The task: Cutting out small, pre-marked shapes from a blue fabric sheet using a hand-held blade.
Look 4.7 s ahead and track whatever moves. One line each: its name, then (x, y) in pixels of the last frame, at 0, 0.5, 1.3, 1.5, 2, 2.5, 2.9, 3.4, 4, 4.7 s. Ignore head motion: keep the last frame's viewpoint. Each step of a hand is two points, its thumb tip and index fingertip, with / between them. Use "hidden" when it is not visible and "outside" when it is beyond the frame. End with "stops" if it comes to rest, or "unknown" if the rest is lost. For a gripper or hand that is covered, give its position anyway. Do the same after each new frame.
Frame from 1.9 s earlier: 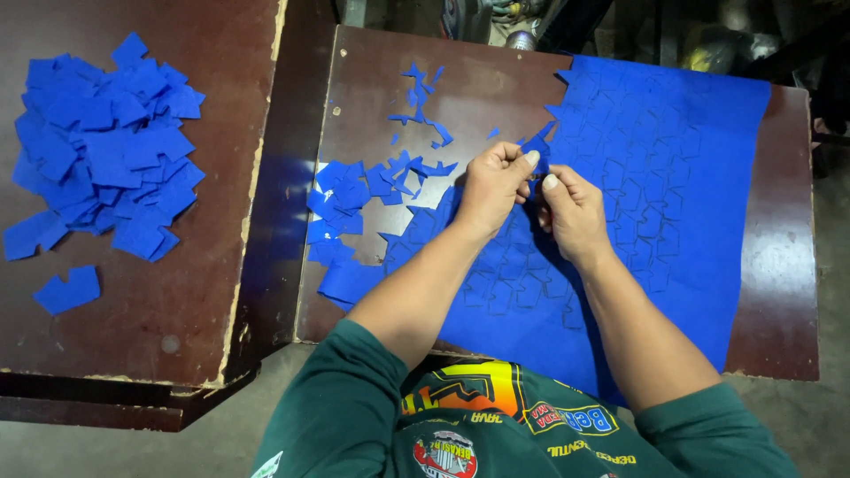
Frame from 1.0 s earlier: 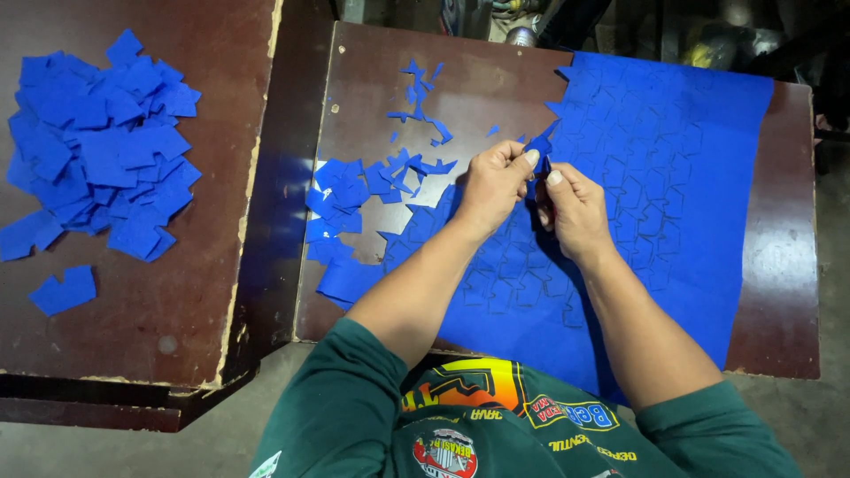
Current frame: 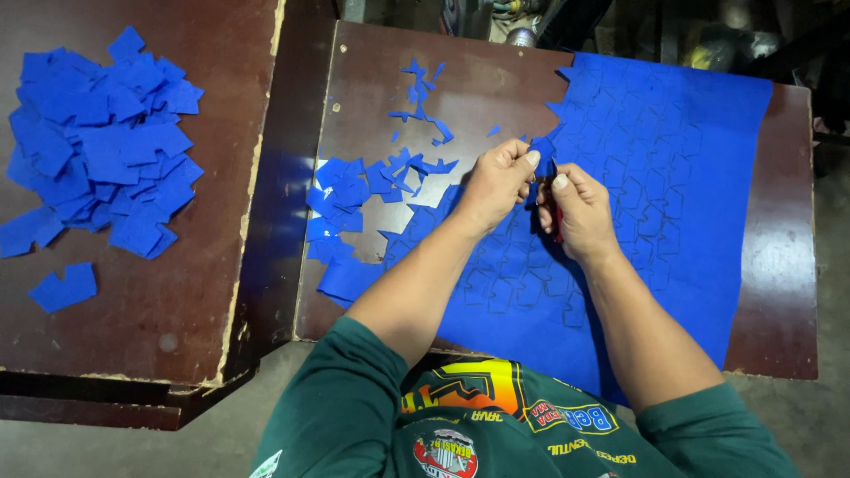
red-handled thread snips: (552, 198) (552, 199) (542, 194) (542, 193) (542, 194) (562, 183) (554, 184) (551, 197) (541, 192) (539, 191)
small blue fabric piece: (543, 154) (545, 155) (541, 152) (541, 152) (540, 152) (545, 159) (540, 163) (526, 150) (528, 156) (528, 159)
left hand: (534, 156)/(539, 163) (537, 155)/(542, 161) (531, 157)/(530, 166) (532, 157)/(533, 165) (532, 155)/(534, 165) (534, 161)/(536, 169) (533, 163)/(535, 155) (516, 147)/(515, 142) (525, 153)/(524, 150) (522, 152)/(520, 156)
right hand: (557, 176)/(539, 180) (555, 176)/(541, 180) (548, 175)/(536, 179) (550, 175)/(536, 178) (549, 174)/(537, 178) (544, 180)/(545, 173) (534, 186)/(536, 183) (553, 183)/(546, 169) (551, 178)/(533, 169) (548, 177)/(531, 168)

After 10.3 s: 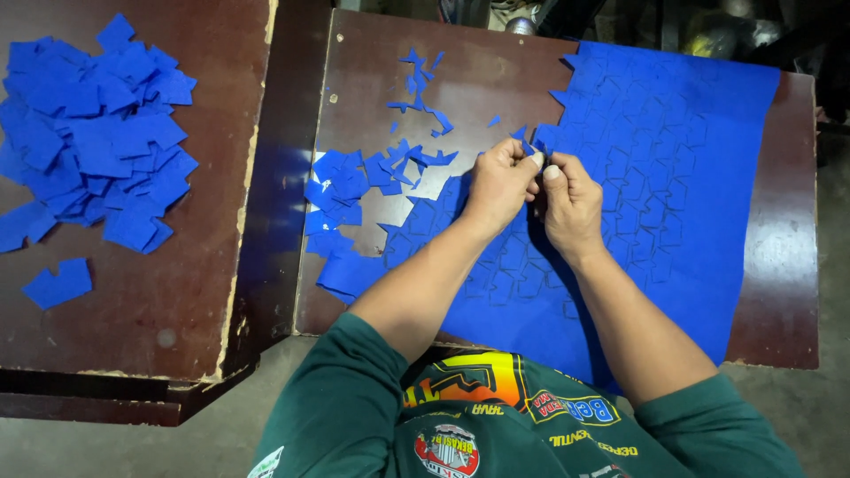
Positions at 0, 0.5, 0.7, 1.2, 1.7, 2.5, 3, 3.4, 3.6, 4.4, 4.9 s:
red-handled thread snips: (543, 183) (552, 185) (552, 181) (540, 184) (539, 184) (539, 182) (540, 181) (569, 178) (577, 183) (573, 188) (548, 183)
left hand: (538, 159)/(539, 164) (531, 149)/(526, 151) (534, 149)/(535, 153) (531, 143)/(531, 149) (531, 147)/(530, 156) (533, 150)/(530, 160) (537, 153)/(537, 159) (533, 151)/(537, 149) (531, 160)/(545, 146) (535, 152)/(537, 145) (529, 147)/(528, 141)
right hand: (552, 166)/(537, 163) (559, 168)/(548, 156) (561, 169)/(544, 150) (546, 169)/(533, 167) (548, 169)/(536, 166) (549, 166)/(536, 168) (551, 165)/(539, 166) (587, 156)/(567, 152) (599, 153)/(572, 146) (586, 155)/(564, 140) (555, 165)/(535, 165)

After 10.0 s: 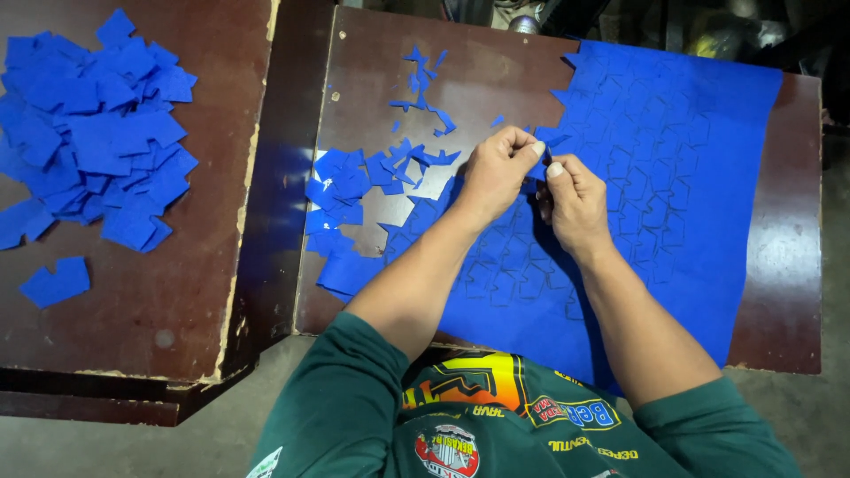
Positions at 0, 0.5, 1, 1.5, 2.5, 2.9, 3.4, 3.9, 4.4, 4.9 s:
left hand: (538, 148)/(538, 152) (538, 148)/(539, 153) (541, 153)/(541, 157) (542, 157)/(543, 160) (529, 141)/(534, 139) (529, 139)/(532, 134) (531, 139)/(532, 143) (534, 140)/(534, 145) stops
right hand: (555, 166)/(538, 174) (555, 166)/(539, 173) (557, 165)/(540, 174) (559, 163)/(545, 179) (565, 165)/(547, 144) (555, 169)/(539, 166) (553, 167)/(535, 171) stops

